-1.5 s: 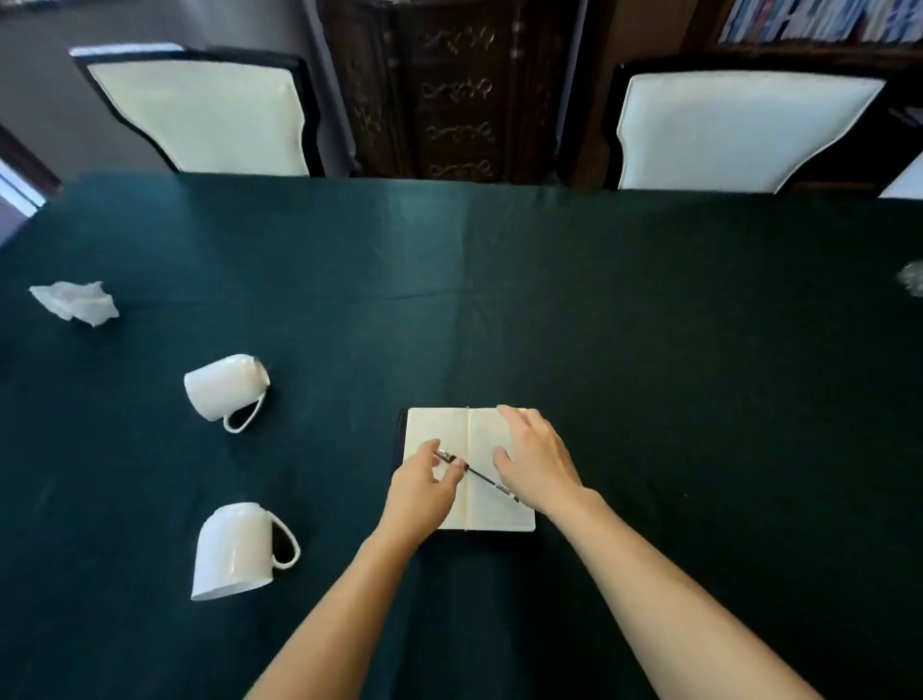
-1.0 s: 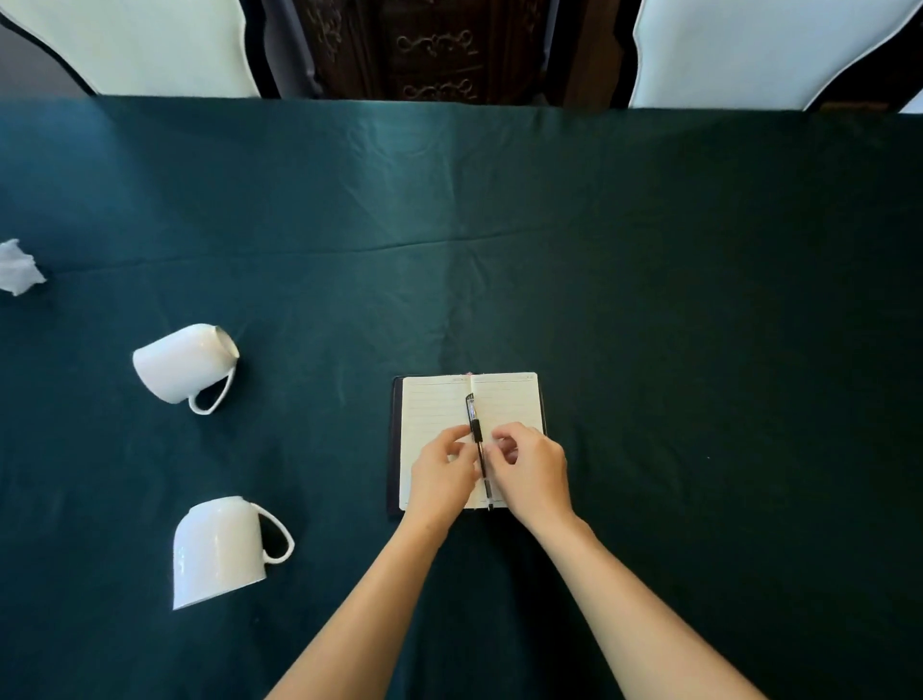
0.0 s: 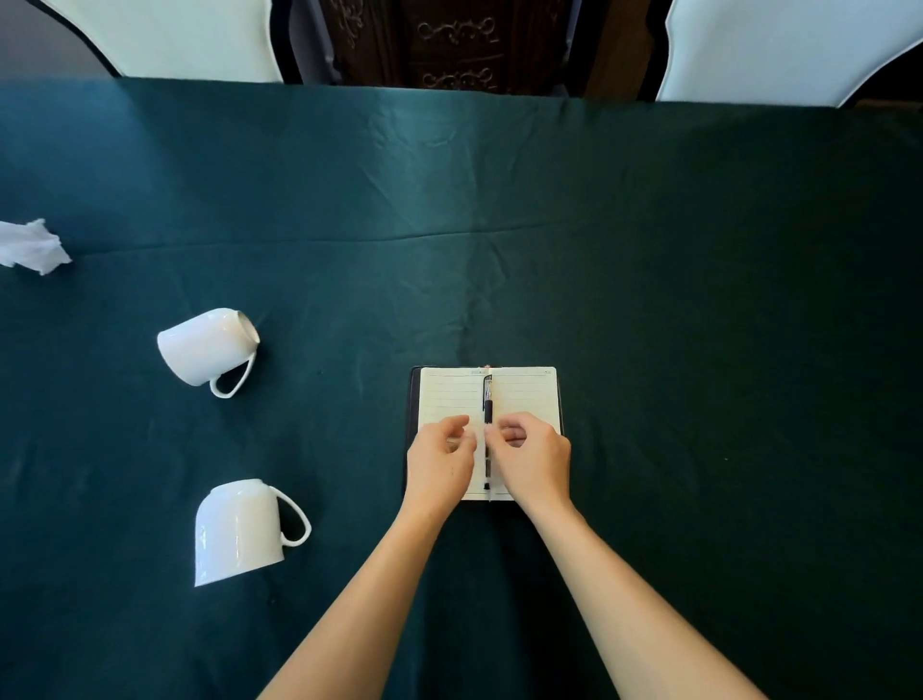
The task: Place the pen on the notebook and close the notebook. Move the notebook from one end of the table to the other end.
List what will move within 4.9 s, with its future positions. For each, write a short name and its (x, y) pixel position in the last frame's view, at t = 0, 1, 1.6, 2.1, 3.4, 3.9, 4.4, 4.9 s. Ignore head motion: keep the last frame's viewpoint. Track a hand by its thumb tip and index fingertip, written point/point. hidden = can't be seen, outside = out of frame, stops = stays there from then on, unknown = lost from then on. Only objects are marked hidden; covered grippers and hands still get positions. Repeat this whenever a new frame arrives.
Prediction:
brown leather notebook: (486, 433) (527, 428) (525, 430) (501, 472) hidden hidden hidden hidden
left hand: (467, 430)/(465, 414) (508, 456)/(519, 441) (527, 467)/(527, 460) (479, 491)/(463, 468) unknown
right hand: (492, 426)/(495, 426) (579, 449)/(569, 439) (548, 435)/(557, 448) (520, 509)/(528, 489) unknown

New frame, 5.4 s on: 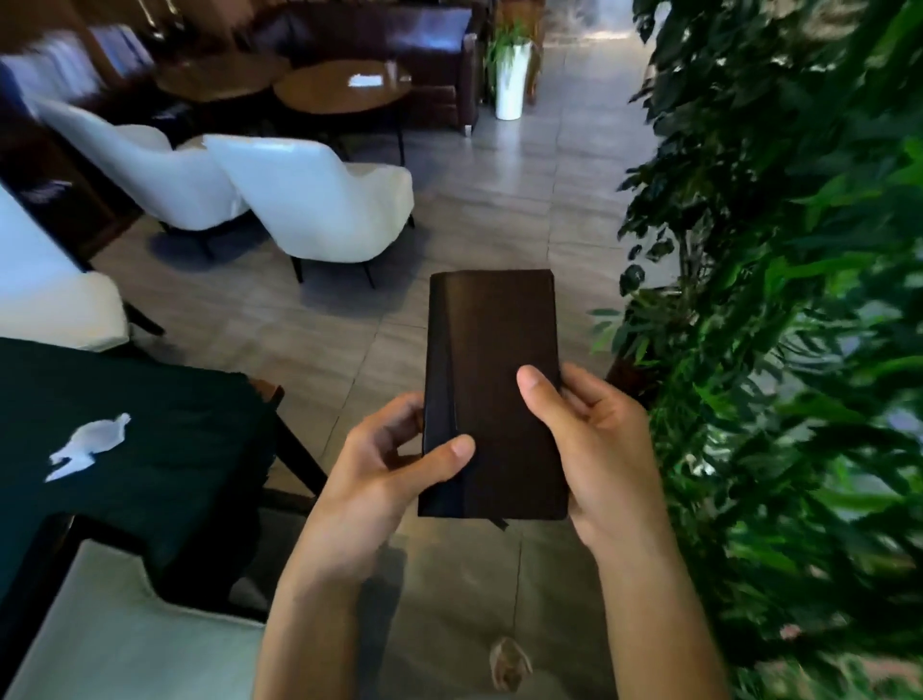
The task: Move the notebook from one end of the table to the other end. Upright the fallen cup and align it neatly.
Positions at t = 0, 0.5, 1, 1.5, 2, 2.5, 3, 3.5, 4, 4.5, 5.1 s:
brown leather notebook: (493, 395) (324, 297) (129, 266) (122, 343) (173, 380) (178, 381) (185, 379) hidden hidden hidden hidden
left hand: (467, 445)/(466, 412) (329, 343)/(323, 324) (144, 301)/(151, 300) (153, 371)/(152, 378) (195, 404)/(190, 423) (200, 405)/(195, 428) outside unknown
right hand: (522, 376)/(520, 361) (378, 333)/(372, 316) (199, 281)/(187, 279) (169, 349)/(168, 354) (207, 390)/(218, 391) (216, 391)/(227, 385) (22, 431)/outside outside unknown

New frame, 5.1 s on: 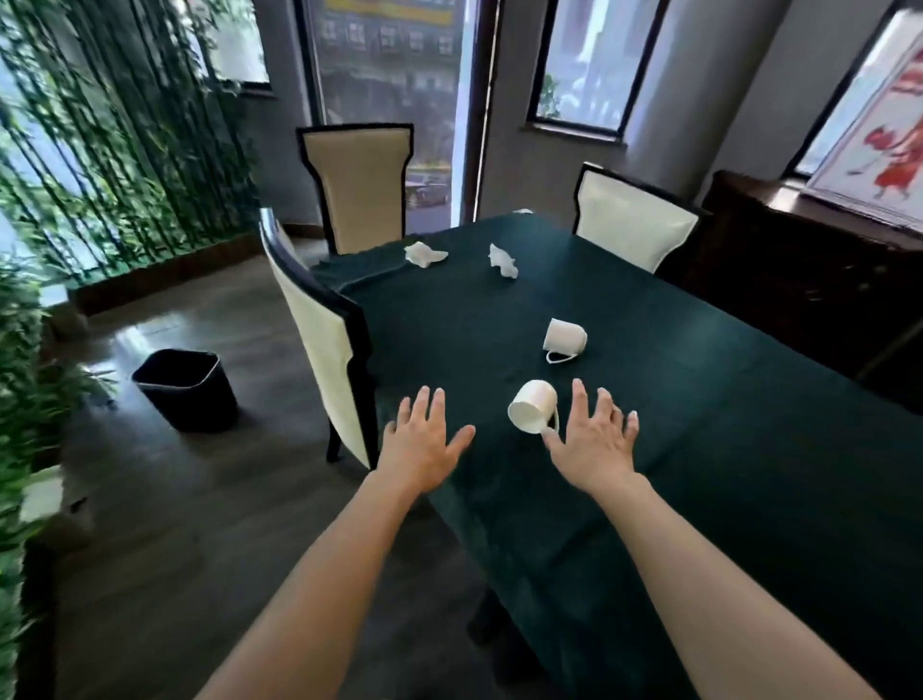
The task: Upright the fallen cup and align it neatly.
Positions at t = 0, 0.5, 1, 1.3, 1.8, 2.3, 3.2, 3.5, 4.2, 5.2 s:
white mug: (532, 407) (532, 407) (534, 401) (536, 400) (536, 378) (519, 374) stops
white mug: (565, 339) (565, 339) (565, 339) (565, 339) (565, 339) (565, 339) (562, 335) (561, 335) (588, 333) (556, 404)
left hand: (468, 426)/(435, 387) (491, 416)/(475, 395) (514, 408)/(508, 394) (520, 409)/(525, 395) (522, 363)/(528, 361) (504, 358)/(514, 356) (553, 309)/(551, 325) (552, 310)/(553, 327) (576, 297)/(582, 315) (545, 377)/(554, 378)
right hand: (547, 426)/(583, 381) (544, 427)/(573, 394) (541, 422)/(556, 398) (550, 418)/(557, 396) (544, 390)/(535, 387) (520, 382)/(531, 390) (549, 320)/(591, 321) (543, 323)/(584, 325) (581, 320)/(615, 338) (579, 408)/(572, 402)

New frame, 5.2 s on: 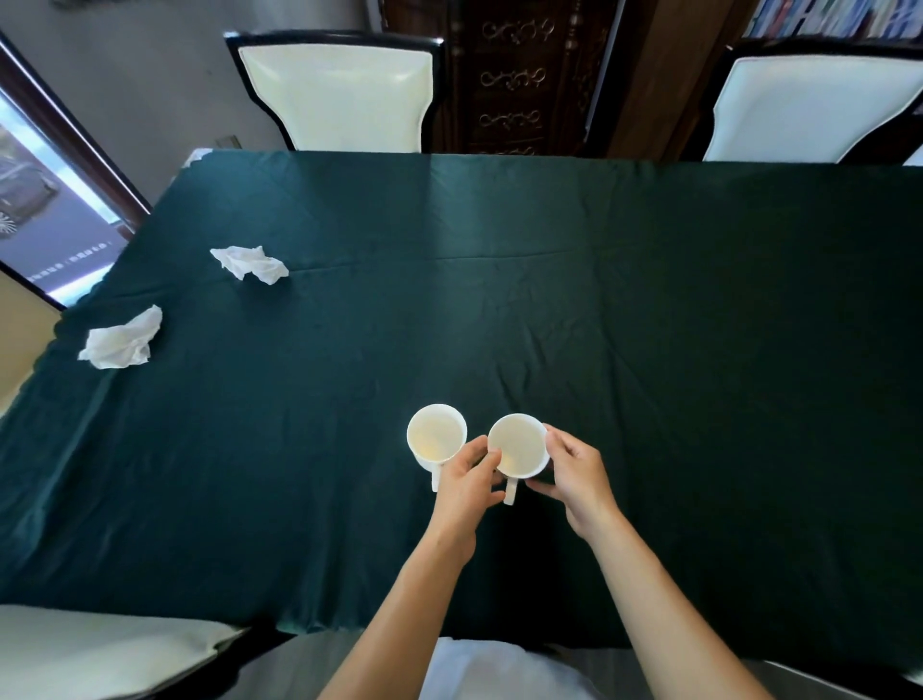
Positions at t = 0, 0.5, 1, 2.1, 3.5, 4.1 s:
white mug: (436, 436) (436, 436) (436, 436) (438, 437) outside hidden
white mug: (518, 446) (519, 446) (518, 448) (517, 444) outside hidden
left hand: (502, 448)/(512, 438) (500, 455)/(505, 445) (458, 489)/(464, 484) (436, 470)/(448, 475) outside unknown
right hand: (549, 434)/(531, 427) (550, 437)/(533, 432) (546, 463)/(546, 453) (507, 482)/(495, 479) outside unknown

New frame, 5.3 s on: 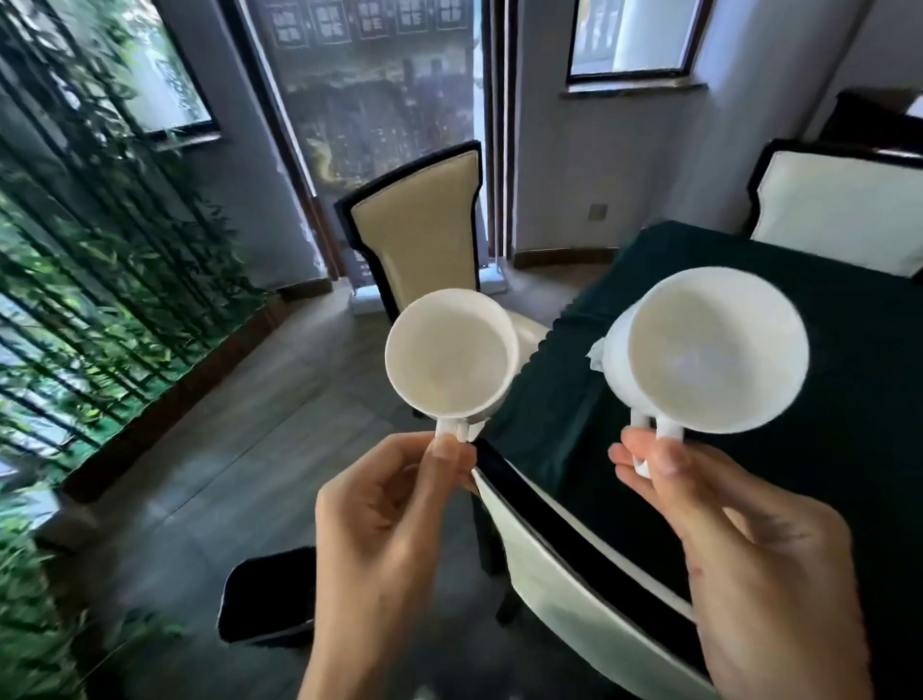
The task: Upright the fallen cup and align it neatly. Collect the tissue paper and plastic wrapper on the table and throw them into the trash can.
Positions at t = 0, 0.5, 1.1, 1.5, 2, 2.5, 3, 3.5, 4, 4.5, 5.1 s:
white mug: (451, 355) (510, 324) (542, 391) (539, 406) stops
white mug: (707, 352) (603, 329) (593, 409) (593, 429) stops
crumpled white tissue: (597, 354) (597, 354) (597, 354) (597, 354) (597, 354) (616, 355) (610, 354) (641, 338) (645, 356) (640, 350) (630, 322)
crumpled white tissue: (730, 330) (730, 330) (730, 330) (730, 330) (730, 330) (730, 330) (730, 330) (730, 330) (730, 330) (722, 321) (674, 325)
left hand: (452, 429)/(472, 458) (496, 329)/(502, 346) (532, 392)/(531, 408) (531, 417)/(527, 430) (586, 336)/(574, 345) (614, 345)/(609, 342) (624, 345)/(618, 327) (646, 332)/(649, 325) (664, 336)/(649, 296) (645, 331)/(650, 333) (633, 310)/(643, 302)
right hand: (674, 461)/(641, 432) (591, 355)/(577, 354) (581, 422)/(571, 428) (573, 450)/(569, 457) (661, 409)/(663, 403) (635, 354)/(628, 356) (629, 333)/(628, 339) (667, 325)/(663, 328) (659, 338)/(652, 345) (716, 339)/(712, 329) (696, 328)/(675, 327)

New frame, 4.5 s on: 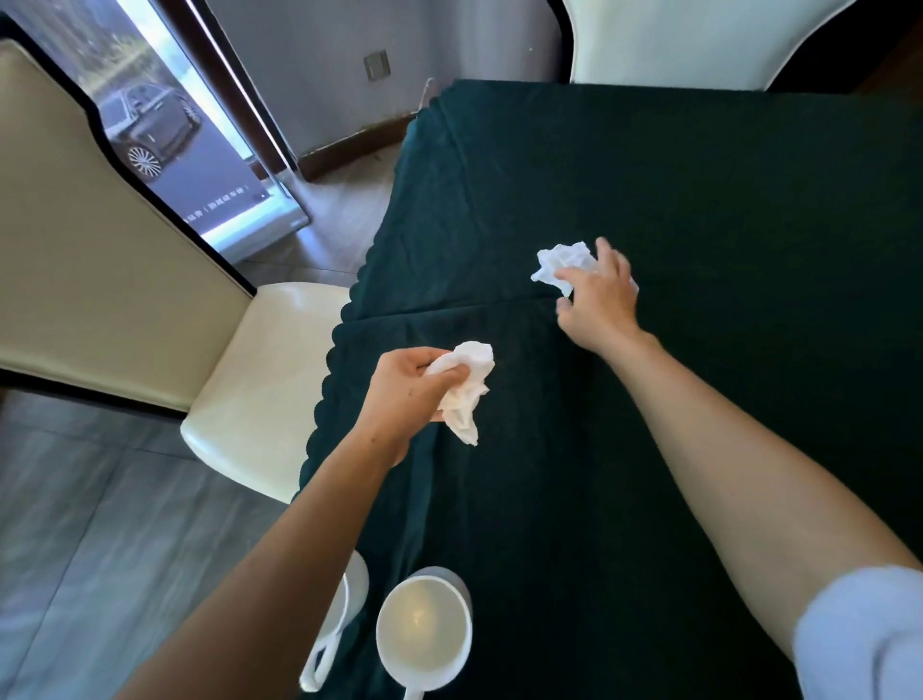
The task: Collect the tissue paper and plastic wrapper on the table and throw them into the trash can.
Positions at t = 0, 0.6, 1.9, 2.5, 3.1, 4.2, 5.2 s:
crumpled white tissue: (464, 387) (417, 395) hidden hidden hidden hidden hidden
crumpled white tissue: (568, 266) (497, 364) hidden hidden hidden hidden hidden
left hand: (457, 374)/(467, 370) (411, 392)/(422, 370) unknown
right hand: (567, 306)/(558, 284) (532, 382)/(498, 378) unknown

